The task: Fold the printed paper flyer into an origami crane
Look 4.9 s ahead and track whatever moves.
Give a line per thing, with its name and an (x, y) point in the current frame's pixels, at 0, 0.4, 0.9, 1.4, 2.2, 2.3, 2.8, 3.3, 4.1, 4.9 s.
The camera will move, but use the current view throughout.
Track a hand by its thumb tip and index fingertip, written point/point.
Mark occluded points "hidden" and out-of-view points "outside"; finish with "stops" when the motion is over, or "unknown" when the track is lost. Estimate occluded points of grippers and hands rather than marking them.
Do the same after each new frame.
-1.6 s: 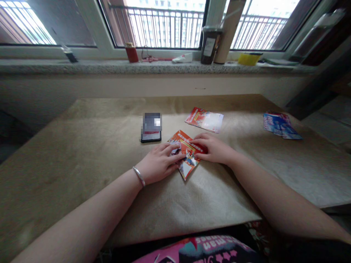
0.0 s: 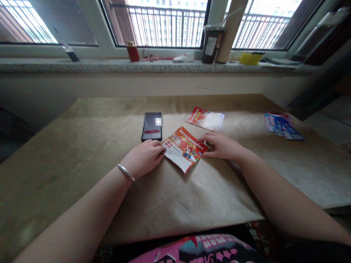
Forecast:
colorful printed square paper flyer: (184, 149) (182, 149) (181, 149) (182, 147) (181, 141) (181, 142) (180, 142) (180, 142) (182, 142) (182, 146)
left hand: (164, 154)/(166, 152) (163, 154)/(165, 152) (162, 155)/(164, 153) (161, 152)/(162, 153) (166, 145)/(162, 146) (166, 144)/(162, 145) (165, 147)/(162, 145) (162, 149)/(164, 144) (168, 154)/(173, 155) (167, 157)/(172, 145)
right hand: (202, 155)/(198, 144) (202, 156)/(198, 149) (202, 153)/(199, 154) (202, 152)/(201, 155) (193, 143)/(200, 145) (192, 144)/(198, 143) (194, 144)/(195, 141) (197, 144)/(195, 140) (200, 143)/(194, 145) (198, 148)/(195, 146)

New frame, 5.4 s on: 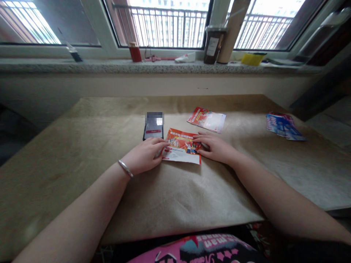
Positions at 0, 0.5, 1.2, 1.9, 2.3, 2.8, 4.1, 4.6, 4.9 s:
left hand: (164, 154)/(172, 146) (170, 162)/(175, 150) (173, 165)/(178, 153) (176, 166)/(183, 160) (176, 167)/(184, 161) (180, 171)/(186, 159) (180, 172)/(192, 162) (179, 172)/(190, 159) (180, 173)/(189, 159)
right hand: (198, 151)/(191, 143) (198, 147)/(194, 146) (199, 158)/(191, 142) (199, 154)/(195, 148) (196, 149)/(195, 149) (194, 145)/(193, 145) (192, 138)/(196, 128) (192, 139)/(196, 141) (192, 142)/(197, 143)

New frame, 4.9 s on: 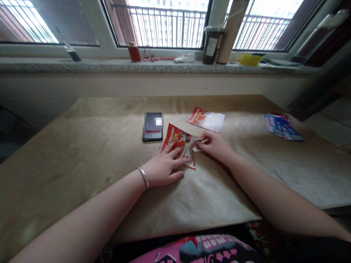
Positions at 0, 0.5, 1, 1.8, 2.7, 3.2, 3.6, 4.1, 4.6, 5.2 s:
colorful printed square paper flyer: (180, 143) (181, 145) (182, 145) (181, 151) (182, 152) (185, 148) (184, 146) (181, 145) (181, 147) (182, 150)
left hand: (183, 174)/(192, 160) (183, 174)/(191, 156) (184, 171)/(186, 148) (184, 171)/(183, 135) (184, 163)/(187, 143) (185, 169)/(186, 150) (184, 168)/(185, 148) (182, 164)/(190, 161) (185, 166)/(188, 162) (181, 159)/(187, 143)
right hand: (195, 143)/(200, 144) (195, 146)/(198, 145) (194, 146)/(194, 143) (193, 152)/(190, 149) (191, 149)/(190, 150) (193, 141)/(198, 144) (192, 137)/(198, 140) (192, 143)/(195, 145) (192, 148)/(193, 148) (192, 150)/(191, 151)

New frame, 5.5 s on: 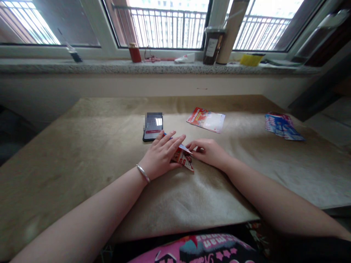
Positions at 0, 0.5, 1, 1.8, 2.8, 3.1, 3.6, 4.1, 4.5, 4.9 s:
colorful printed square paper flyer: (182, 153) (184, 153) (183, 147) (181, 145) (181, 141) (184, 145) stops
left hand: (182, 165)/(185, 138) (183, 161)/(186, 140) (179, 152)/(181, 136) (177, 150)/(180, 138) (181, 153)/(186, 146) (181, 152)/(186, 146) (179, 149)/(182, 147) stops
right hand: (191, 153)/(189, 154) (192, 151)/(190, 151) (195, 152)/(186, 146) (191, 151)/(184, 144) (191, 147)/(187, 143) (188, 151)/(185, 147) (189, 151)/(186, 148) (188, 151)/(188, 146) stops

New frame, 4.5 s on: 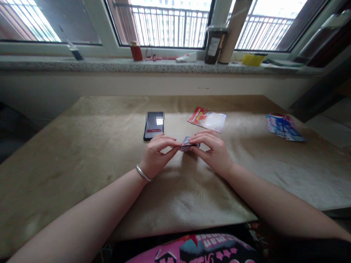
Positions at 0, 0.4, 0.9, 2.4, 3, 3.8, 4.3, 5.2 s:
left hand: (180, 147)/(181, 146) (179, 148)/(180, 147) (180, 149)/(181, 149) (180, 150)/(181, 151) (182, 151)/(181, 153) stops
right hand: (191, 147)/(190, 145) (192, 148)/(191, 146) (194, 148)/(192, 147) (188, 151)/(187, 152) (187, 152)/(186, 153) (188, 152)/(186, 152) (189, 152)/(187, 151) (191, 151)/(190, 151)

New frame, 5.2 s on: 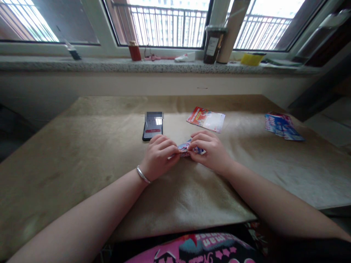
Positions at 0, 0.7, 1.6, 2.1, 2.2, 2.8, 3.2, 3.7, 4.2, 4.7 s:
colorful printed square paper flyer: (185, 148) (183, 145) (184, 144) (187, 139) (186, 139) (184, 139) (182, 138) (186, 138) (183, 143) (182, 146)
left hand: (181, 152)/(179, 155) (183, 153)/(180, 156) (183, 153)/(179, 155) (173, 144)/(174, 144) (172, 143)/(174, 143) (172, 145)/(176, 143) (169, 143)/(174, 136) (173, 150)/(181, 137) (172, 147)/(177, 140) (176, 154)/(176, 154)
right hand: (190, 151)/(189, 152) (187, 153)/(186, 154) (188, 152)/(187, 153) (196, 148)/(194, 149) (196, 147)/(194, 149) (192, 146)/(191, 146) (194, 145)/(191, 144) (196, 144)/(192, 140) (196, 154)/(191, 153) (196, 155)/(192, 154)

